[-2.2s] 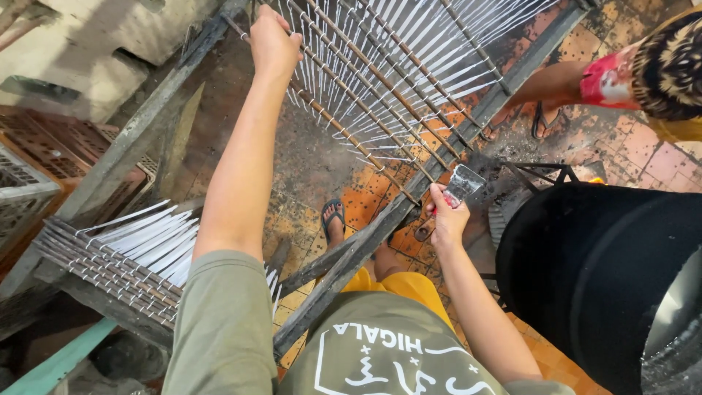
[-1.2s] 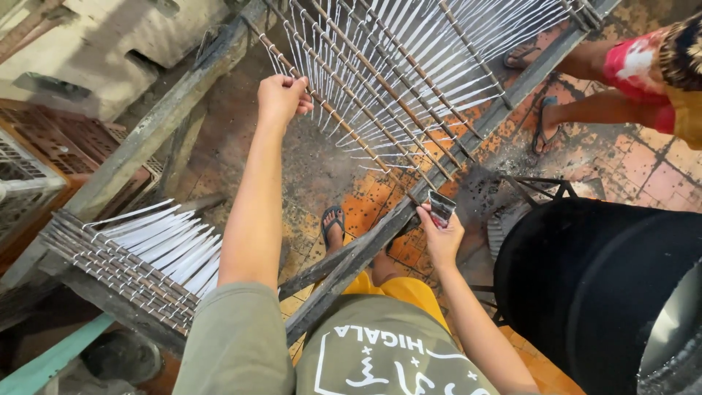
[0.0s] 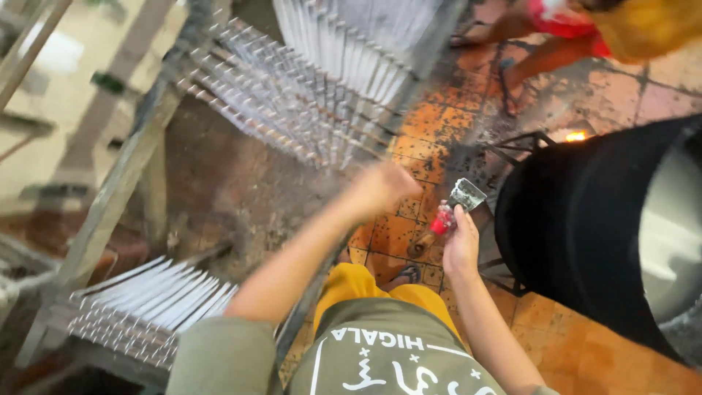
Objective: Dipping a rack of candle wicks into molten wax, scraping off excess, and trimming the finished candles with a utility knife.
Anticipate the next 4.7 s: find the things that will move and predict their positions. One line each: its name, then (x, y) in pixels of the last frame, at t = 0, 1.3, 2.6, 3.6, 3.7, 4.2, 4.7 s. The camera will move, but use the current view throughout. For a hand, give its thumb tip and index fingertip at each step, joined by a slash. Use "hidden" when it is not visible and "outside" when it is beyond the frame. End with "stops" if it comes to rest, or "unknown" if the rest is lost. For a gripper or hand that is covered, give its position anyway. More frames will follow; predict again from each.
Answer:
metal scraper with red and wood handle: (454, 208) (624, 323) (641, 313) (552, 307) (545, 305) (539, 294) (558, 289)
left hand: (410, 195)/(407, 189) (627, 321)/(614, 335) (620, 327)/(642, 315) (552, 301)/(540, 315) (548, 303)/(538, 317) (544, 291)/(535, 303) (563, 289)/(555, 301)
right hand: (460, 207)/(451, 204) (648, 339)/(660, 317) (630, 326)/(665, 318) (610, 331)/(637, 318) (640, 313)/(659, 301) (681, 341)/(684, 336) (681, 335)/(683, 322)

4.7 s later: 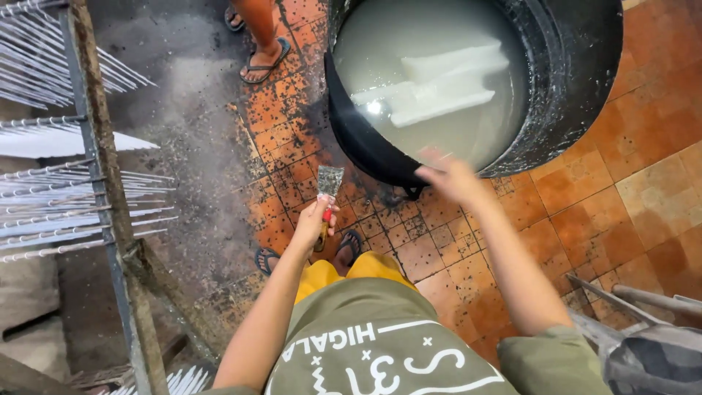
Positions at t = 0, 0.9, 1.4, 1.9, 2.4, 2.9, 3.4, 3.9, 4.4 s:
metal scraper with red and wood handle: (327, 197) (419, 110) (458, 115) (471, 116) (554, 219) (651, 368) (684, 391) outside outside
left hand: (326, 195)/(337, 207) (426, 117)/(427, 114) (453, 128)/(443, 119) (465, 126)/(456, 122) (568, 235)/(557, 221) (668, 365)/(658, 356) outside outside outside
right hand: (424, 165)/(431, 150) (454, 135)/(479, 111) (496, 90)/(478, 83) (508, 92)/(487, 86) (580, 210)/(571, 202) outside/(673, 366) outside outside outside

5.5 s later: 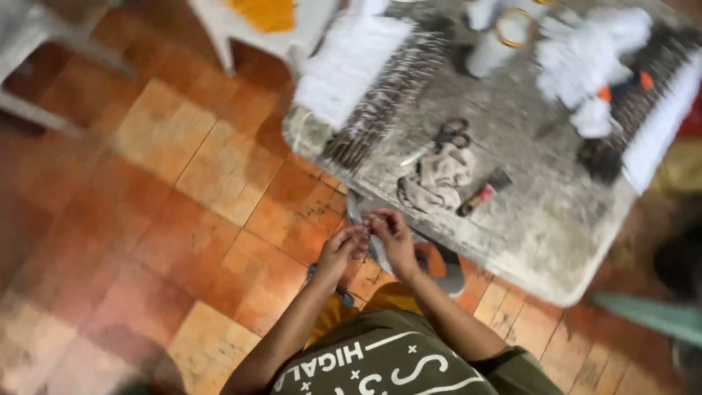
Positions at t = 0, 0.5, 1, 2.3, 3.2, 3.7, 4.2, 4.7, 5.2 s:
orange and black utility knife: (616, 90) (616, 90) (609, 87) (585, 344) outside outside outside outside outside
left hand: (358, 234)/(364, 224) (458, 198)/(459, 193) (562, 164)/(562, 163) (593, 354)/(581, 341) outside outside outside outside outside
right hand: (376, 221)/(379, 211) (564, 149)/(560, 153) (629, 94)/(629, 73) (597, 355)/(583, 352) outside outside outside outside outside

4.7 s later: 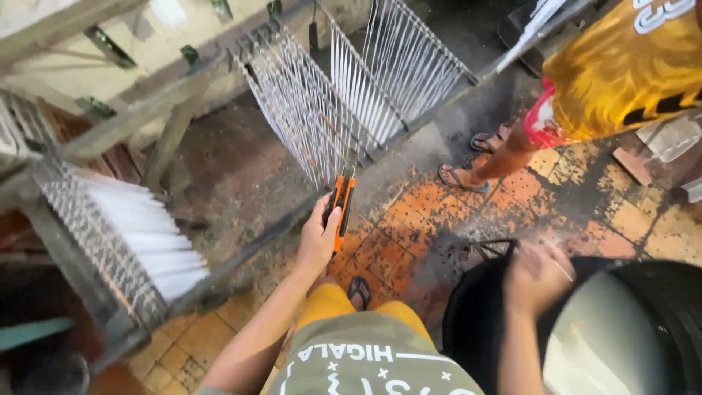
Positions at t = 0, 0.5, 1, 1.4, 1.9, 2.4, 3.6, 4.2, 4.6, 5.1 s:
orange and black utility knife: (341, 206) (338, 104) (348, 64) outside (658, 251) outside outside outside outside outside
rod of white dipped candles: (358, 97) (354, 86) (355, 80) (416, 48) (557, 260) outside outside outside outside outside
left hand: (337, 209)/(337, 198) (332, 108)/(332, 98) (354, 77)/(347, 66) outside (597, 262)/(634, 240) outside outside outside outside outside
right hand: (507, 246)/(511, 233) (374, 94)/(382, 85) (377, 83)/(384, 83) (459, 21)/(471, 14) outside outside outside outside outside outside

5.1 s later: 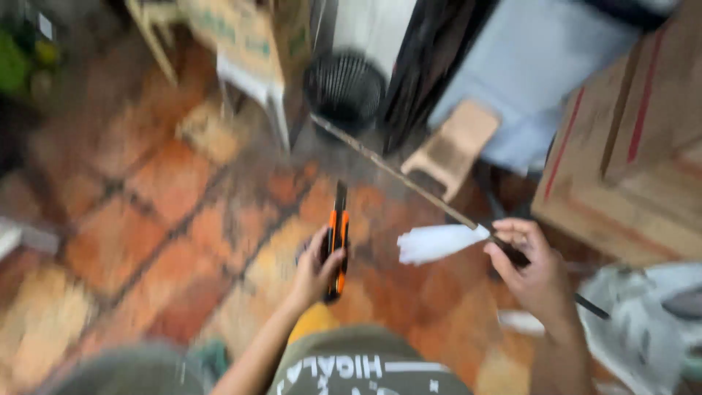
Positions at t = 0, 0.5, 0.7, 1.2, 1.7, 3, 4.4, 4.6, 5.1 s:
orange and black utility knife: (337, 244) outside outside outside outside hidden outside outside outside
rod of white dipped candles: (450, 234) outside outside outside outside outside outside outside outside
left hand: (342, 253)/(337, 227) outside outside unknown
right hand: (491, 250)/(498, 230) outside outside unknown

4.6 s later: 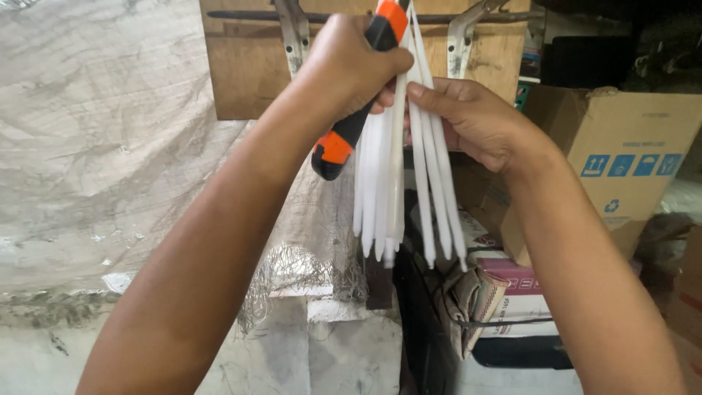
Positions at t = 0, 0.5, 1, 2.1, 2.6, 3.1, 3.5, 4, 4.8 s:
orange and black utility knife: (365, 79) (339, 95) (340, 103) (329, 274) (336, 270) (348, 261) (351, 273) (338, 253) (353, 255)
rod of white dipped candles: (404, 154) (392, 147) (391, 147) (390, 151) (399, 152) (402, 153) (397, 157) (406, 156) (405, 158)
single off-white candle: (396, 154) (373, 146) (369, 151) (419, 155) (432, 152) (424, 154) (412, 158) stops
left hand: (401, 61)/(396, 59) (383, 60)/(371, 63) (388, 73)/(379, 66) (345, 292)/(353, 260) (315, 304)/(319, 274) (335, 293)/(358, 251) (356, 292)/(347, 261) (342, 275)/(322, 249) (358, 280)/(339, 250)
right hand: (410, 88)/(399, 106) (392, 167)/(386, 158) (402, 217)/(383, 203) (396, 123)/(385, 122) (410, 119)/(400, 132) (427, 106)/(397, 123) (413, 144)/(399, 168) (427, 164)/(409, 193) (428, 254)/(414, 276)

